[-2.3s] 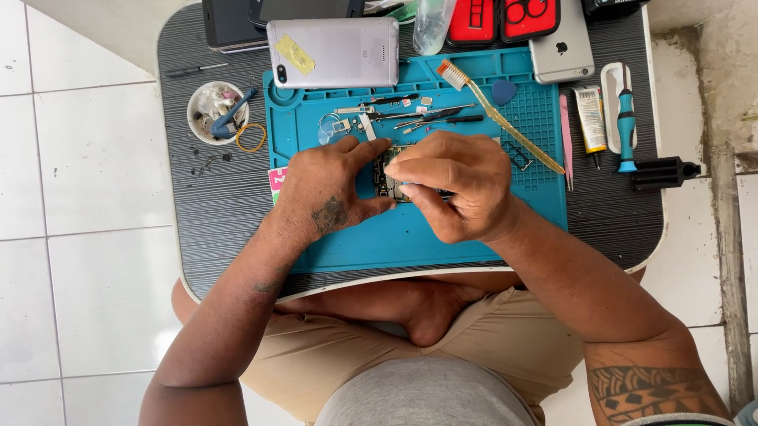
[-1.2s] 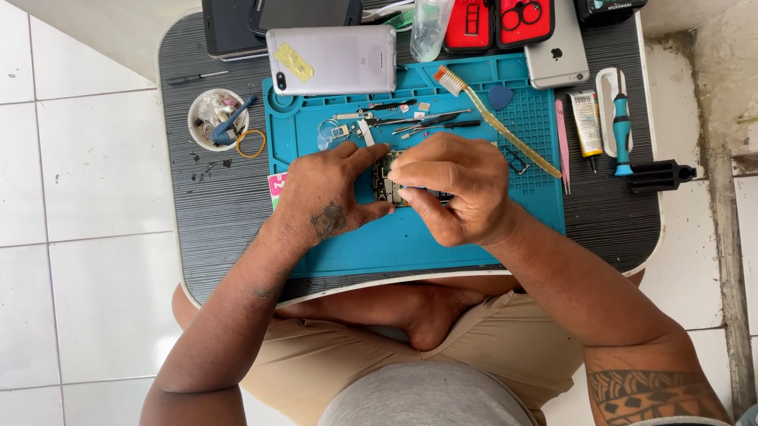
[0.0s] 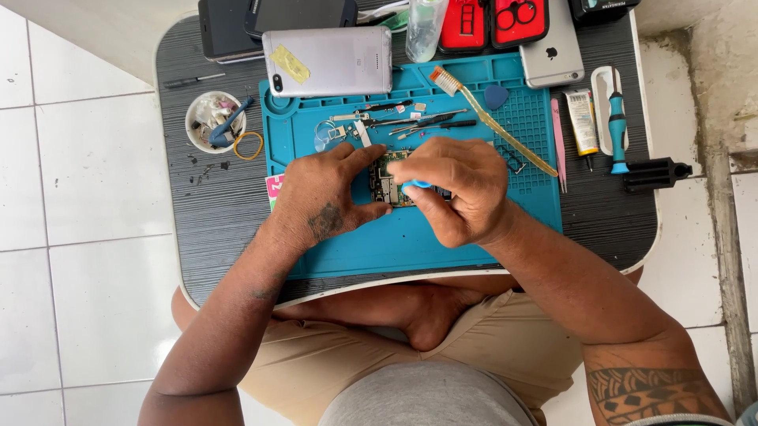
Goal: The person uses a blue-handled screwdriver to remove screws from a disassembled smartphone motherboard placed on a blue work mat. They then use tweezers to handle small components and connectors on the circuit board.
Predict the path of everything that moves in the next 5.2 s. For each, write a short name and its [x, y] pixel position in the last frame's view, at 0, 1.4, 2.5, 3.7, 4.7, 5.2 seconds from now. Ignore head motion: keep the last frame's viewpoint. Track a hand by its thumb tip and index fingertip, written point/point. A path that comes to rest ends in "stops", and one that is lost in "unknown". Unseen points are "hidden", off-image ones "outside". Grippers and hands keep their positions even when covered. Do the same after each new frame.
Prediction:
blue-handled screwdriver: [415, 185] hidden [408, 183] [411, 176] [418, 171] [449, 139]
right hand: [415, 187]/[397, 170] [406, 185]/[389, 183] [410, 185]/[393, 168] [412, 175]/[394, 154] [419, 169]/[408, 143] [454, 134]/[462, 90]

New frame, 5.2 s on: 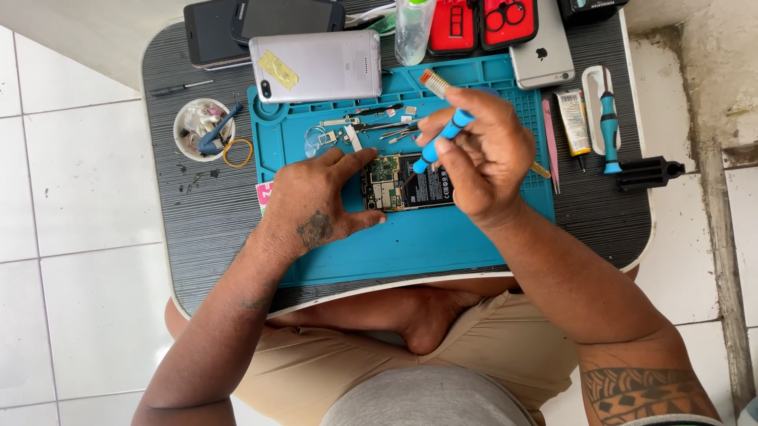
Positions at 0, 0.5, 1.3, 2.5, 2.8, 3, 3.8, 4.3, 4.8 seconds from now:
blue-handled screwdriver: [438, 143] [464, 103] [460, 91] [458, 89] [466, 85] [471, 84] [464, 92] [457, 95] [450, 95]
left hand: [383, 215]/[371, 151] [382, 197]/[369, 144] [404, 142]/[398, 127] [395, 136]/[392, 133] [395, 135]/[394, 132] [393, 131]/[394, 130] [386, 130]/[396, 123] [373, 120]/[386, 114] [374, 122]/[387, 115]
right hand: [443, 138]/[450, 94] [477, 91]/[504, 37] [468, 78]/[496, 29] [470, 77]/[498, 29] [480, 73]/[513, 24] [484, 68]/[518, 19] [477, 76]/[507, 29] [464, 78]/[492, 30] [457, 80]/[479, 33]

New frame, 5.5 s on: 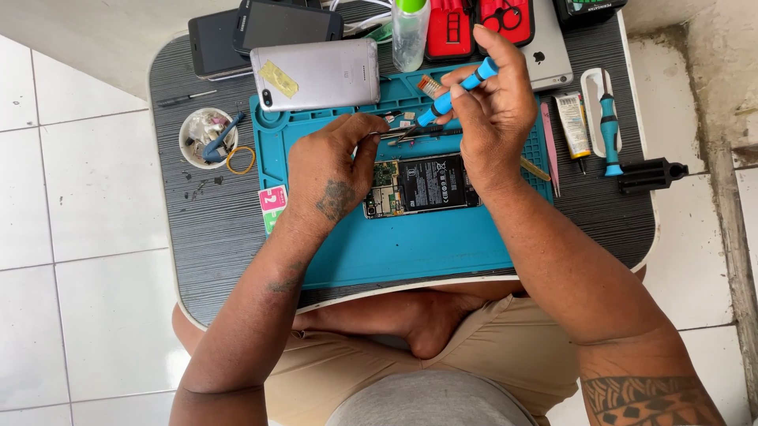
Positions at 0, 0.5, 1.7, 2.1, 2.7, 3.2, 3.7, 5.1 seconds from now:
blue-handled screwdriver: [450, 98] [453, 106] [443, 125] [430, 143] [407, 169] [403, 169] [401, 169] [395, 180]
left hand: [371, 136]/[385, 128] [360, 165]/[365, 152] [359, 174]/[362, 153] [362, 176]/[362, 157] [368, 178]/[364, 162] stops
right hand: [458, 86]/[483, 39] [463, 90]/[489, 38] [452, 110]/[476, 54] [436, 131]/[449, 79] [407, 163]/[410, 118] [403, 162]/[403, 118] [403, 162]/[402, 120] [400, 176]/[393, 136]

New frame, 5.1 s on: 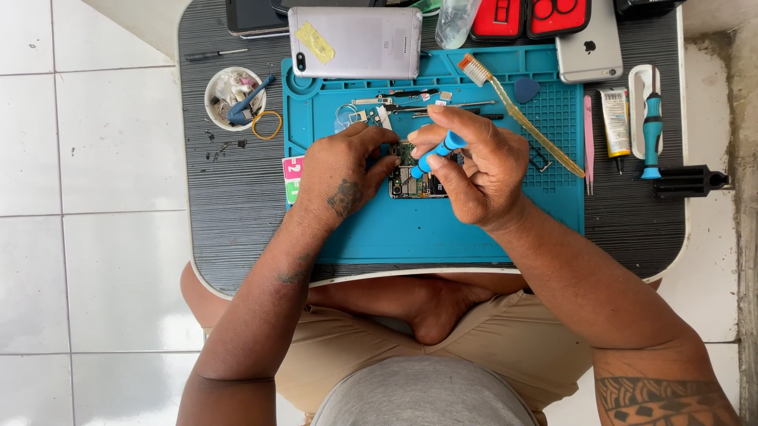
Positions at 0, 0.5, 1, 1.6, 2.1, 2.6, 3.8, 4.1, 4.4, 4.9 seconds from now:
blue-handled screwdriver: [434, 157] [434, 157] [431, 160] [433, 156] [432, 157] [431, 157] [412, 179] stops
right hand: [438, 153]/[438, 110] [438, 154]/[437, 111] [435, 156]/[431, 117] [439, 150]/[436, 109] [437, 154]/[432, 116] [436, 152]/[430, 114] [401, 174]/[382, 164] [401, 171]/[381, 164] [403, 176]/[378, 167] [405, 176]/[385, 160]

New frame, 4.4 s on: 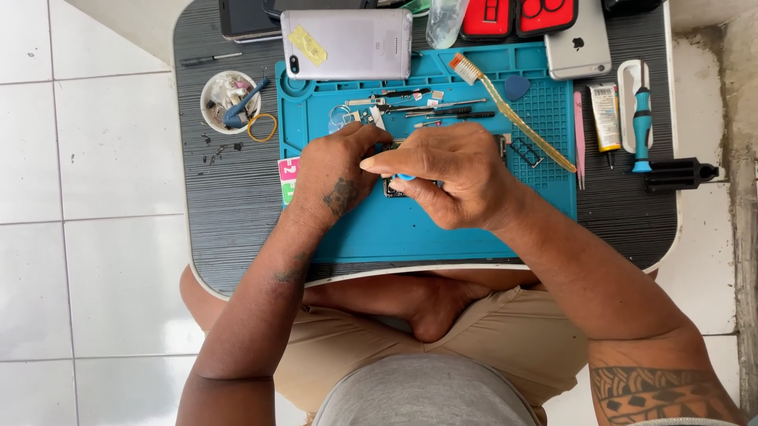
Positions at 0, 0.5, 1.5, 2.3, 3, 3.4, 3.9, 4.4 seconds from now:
right hand: [394, 175]/[369, 167] [396, 175]/[376, 160] [403, 174]/[375, 157] [399, 174]/[375, 152] [396, 171]/[372, 160] [397, 168]/[372, 153] [391, 174]/[370, 160] [399, 170]/[375, 151]

